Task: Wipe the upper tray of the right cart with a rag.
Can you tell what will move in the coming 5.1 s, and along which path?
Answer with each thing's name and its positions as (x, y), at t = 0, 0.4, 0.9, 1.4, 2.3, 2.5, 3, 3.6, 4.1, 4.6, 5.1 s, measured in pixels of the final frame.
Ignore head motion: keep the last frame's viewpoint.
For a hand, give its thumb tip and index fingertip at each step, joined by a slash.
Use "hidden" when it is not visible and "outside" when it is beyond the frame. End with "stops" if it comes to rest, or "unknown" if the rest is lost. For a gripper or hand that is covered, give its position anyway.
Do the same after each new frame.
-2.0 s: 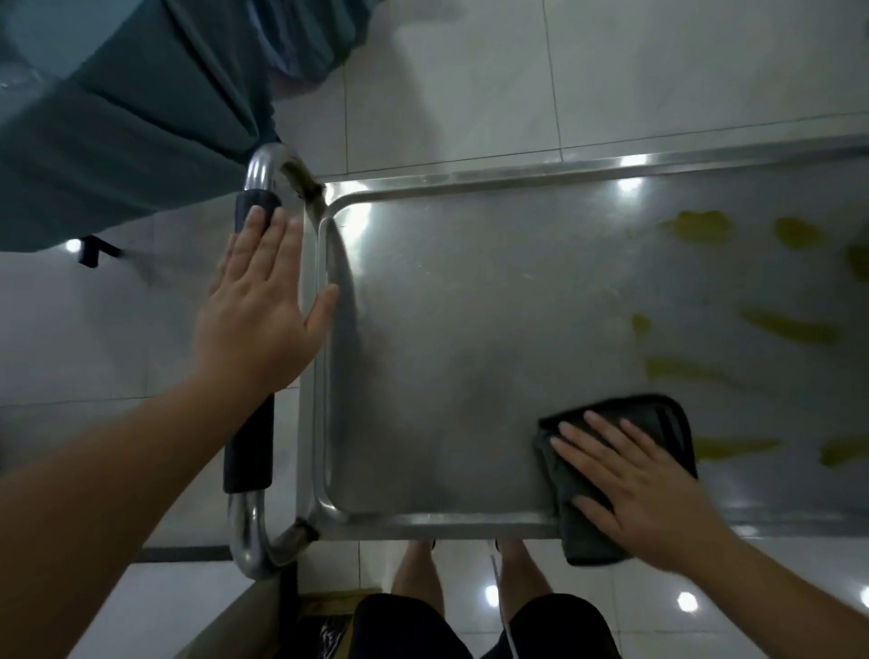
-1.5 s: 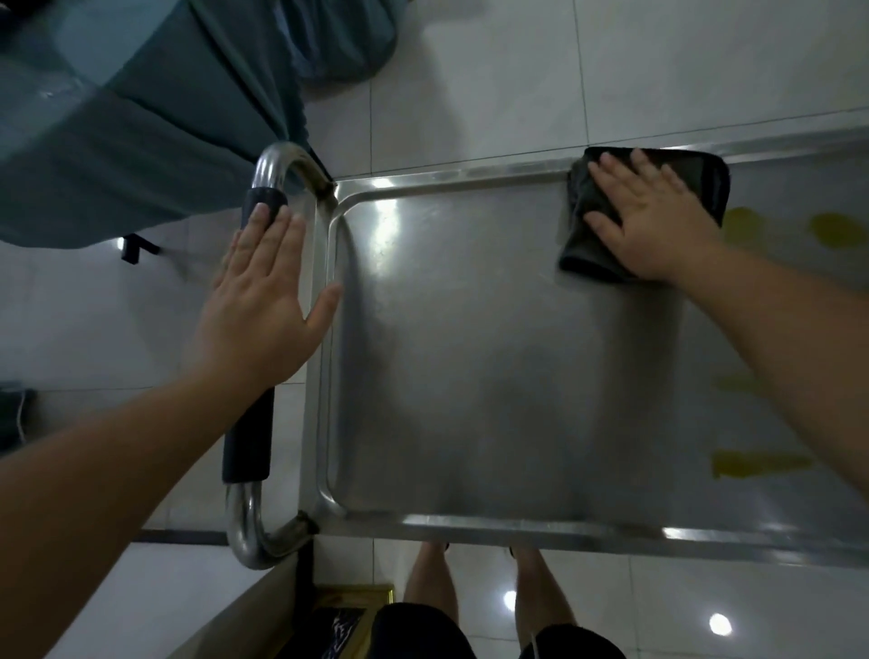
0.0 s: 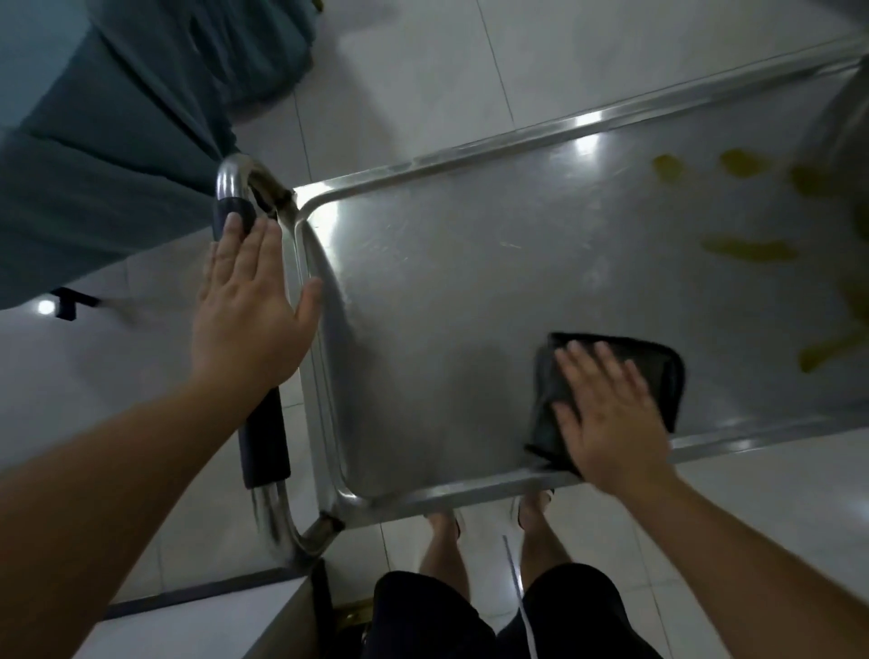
dark gray folded rag: (606, 399) (457, 371) (559, 298) (359, 332) (369, 246) (377, 251) (507, 190) (408, 382) (592, 411) (603, 407) (656, 415)
left hand: (312, 271)/(260, 217) (311, 271)/(260, 215) (309, 268)/(263, 208) (307, 269)/(263, 216) (305, 268)/(268, 218) (303, 272)/(269, 218) (303, 271)/(269, 220) (300, 268)/(265, 215) (301, 271)/(271, 219) (364, 320)/(368, 258) (548, 391)/(515, 350)
right hand: (561, 401)/(567, 351) (411, 361)/(439, 316) (513, 305)/(520, 259) (313, 346)/(318, 290) (322, 252)/(333, 209) (335, 266)/(332, 223) (464, 172)/(510, 140) (366, 408)/(363, 356) (549, 394)/(576, 352) (564, 379)/(601, 337) (611, 427)/(601, 368)

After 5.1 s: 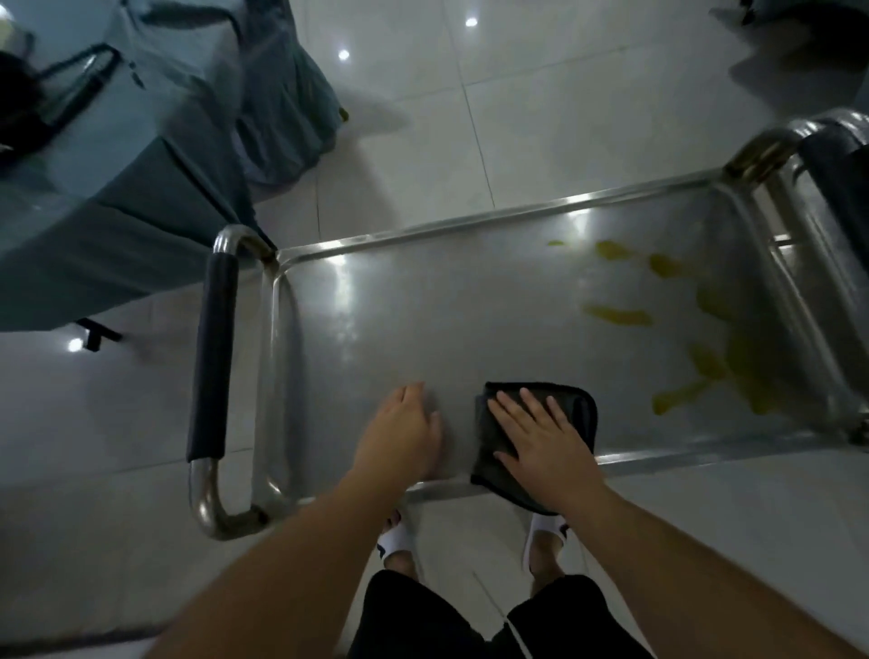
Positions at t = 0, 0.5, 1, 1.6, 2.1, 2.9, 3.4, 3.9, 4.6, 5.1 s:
dark gray folded rag: (535, 443) (565, 437) (728, 412) (581, 358) (676, 306) (583, 242) (709, 212) (803, 414) (658, 236) (639, 365)
left hand: (436, 411)/(420, 379) (498, 373)/(480, 343) (513, 338)/(489, 305) stops
right hand: (496, 450)/(496, 403) (522, 456)/(517, 408) (682, 422)/(680, 376) (540, 371)/(541, 326) (640, 282)/(677, 266) (545, 233)/(566, 207) (667, 203)/(685, 173) (759, 420)/(763, 375) (617, 237)/(629, 202) (594, 379)/(595, 335)

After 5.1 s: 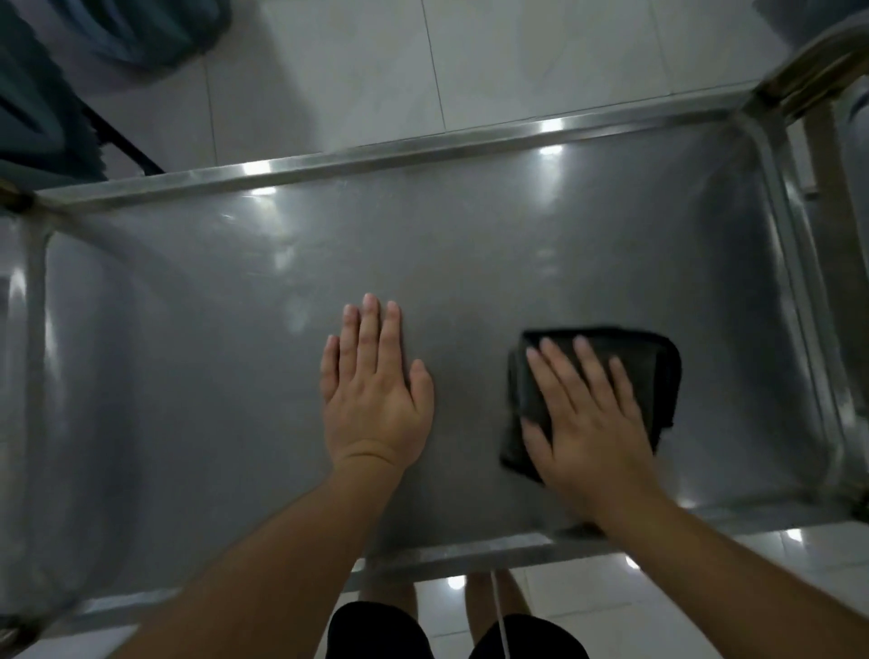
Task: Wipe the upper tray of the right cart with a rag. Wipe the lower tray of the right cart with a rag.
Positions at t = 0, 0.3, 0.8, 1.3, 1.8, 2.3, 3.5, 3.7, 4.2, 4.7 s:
dark gray folded rag: (592, 405) (505, 195) (502, 194) (498, 483) (410, 223) (647, 444) (440, 591) (434, 635) outside outside
left hand: (410, 361)/(378, 304) (411, 361)/(380, 304) (334, 331)/(316, 275) (334, 337)/(316, 279) (329, 336)/(314, 279) (330, 337)/(318, 279) (292, 440)/(291, 393) (257, 548)/(261, 506) outside outside
right hand: (528, 418)/(536, 352) (445, 198)/(461, 135) (441, 190)/(461, 128) (446, 518)/(437, 444) (346, 234)/(359, 173) (593, 456)/(595, 392) (387, 522)/(424, 561) (366, 562)/(415, 593) outside outside

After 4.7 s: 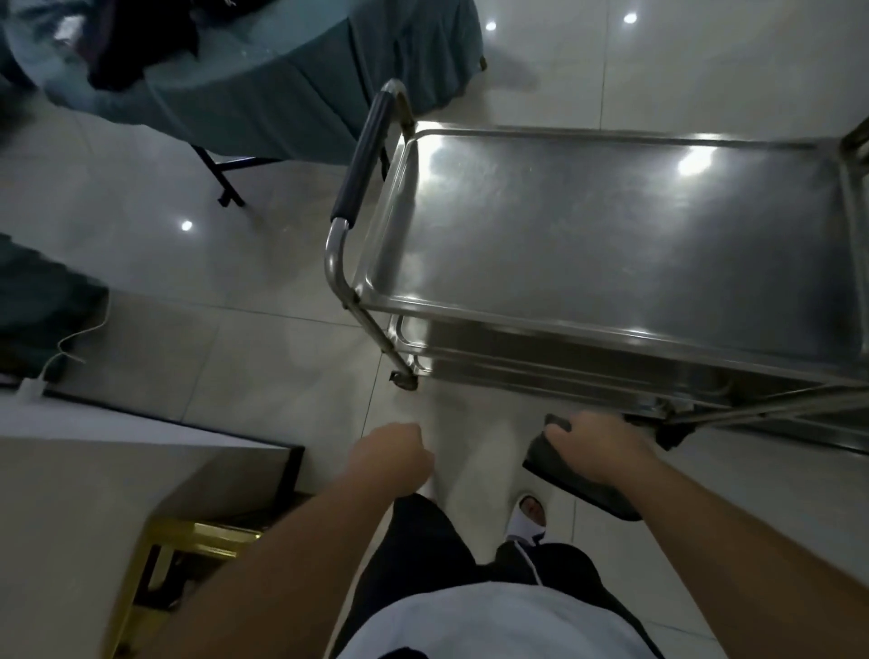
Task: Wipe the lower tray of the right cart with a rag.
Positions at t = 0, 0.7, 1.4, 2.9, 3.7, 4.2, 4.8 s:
dark gray folded rag: (577, 470) (442, 449) (449, 363) (422, 301) (433, 290) (426, 340) (448, 338)
left hand: (422, 448)/(416, 444) (377, 430)/(373, 433) (389, 344)/(378, 331) (381, 320)/(379, 328) stops
right hand: (553, 424)/(573, 446) (434, 414)/(442, 443) (441, 341)/(449, 347) (396, 297)/(403, 280) (408, 284)/(416, 269) (403, 344)/(405, 328) (423, 338)/(426, 320)

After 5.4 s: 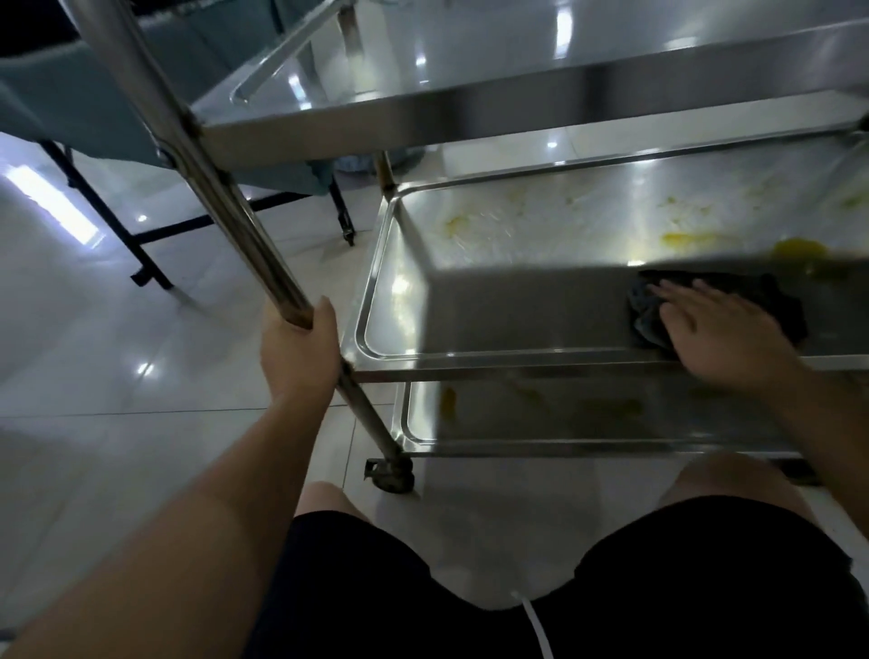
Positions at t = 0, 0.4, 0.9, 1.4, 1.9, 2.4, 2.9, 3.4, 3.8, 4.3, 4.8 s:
dark gray folded rag: (714, 312) (717, 313) (712, 314) outside (735, 276) outside (704, 263) outside (751, 312) outside (768, 324)
left hand: (319, 300)/(313, 314) (415, 459)/(399, 466) (616, 305)/(602, 303) (615, 315)/(588, 291) (614, 319)/(589, 291) (611, 318)/(585, 288) (610, 321)/(586, 287) (605, 317)/(583, 290) stops
right hand: (670, 303)/(658, 287) (671, 300)/(654, 283) (668, 301)/(653, 280) (867, 288)/(826, 272) (695, 258)/(671, 247) outside (671, 258)/(647, 243) outside (703, 310)/(687, 288) outside (728, 321)/(701, 302)

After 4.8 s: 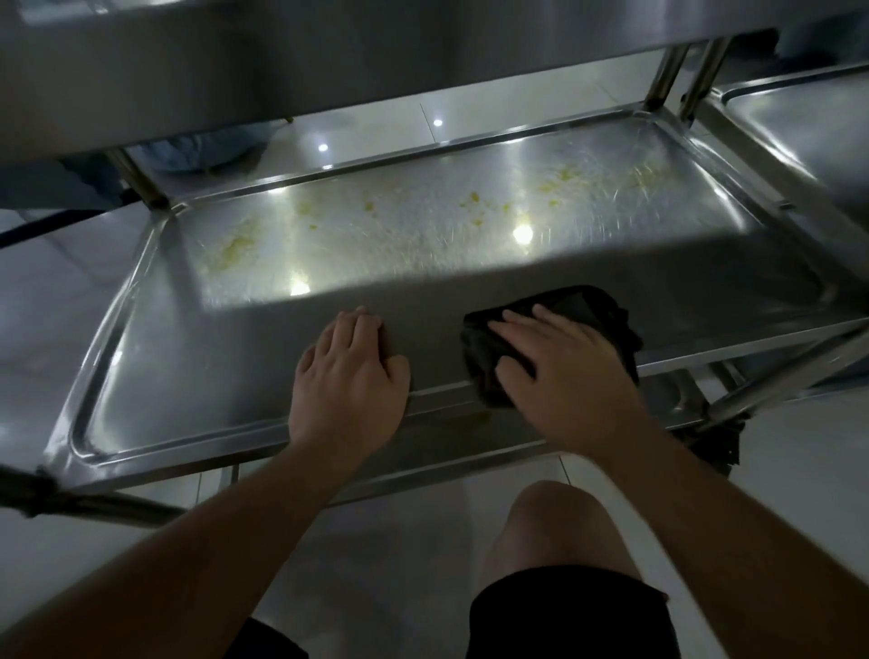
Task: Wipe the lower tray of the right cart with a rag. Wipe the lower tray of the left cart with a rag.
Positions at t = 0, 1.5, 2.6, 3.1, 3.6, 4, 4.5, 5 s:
dark gray folded rag: (550, 345) (286, 398) hidden hidden outside outside outside outside
left hand: (390, 354)/(377, 323) (183, 458)/(176, 416) unknown
right hand: (505, 352)/(494, 322) (227, 485)/(250, 404) unknown

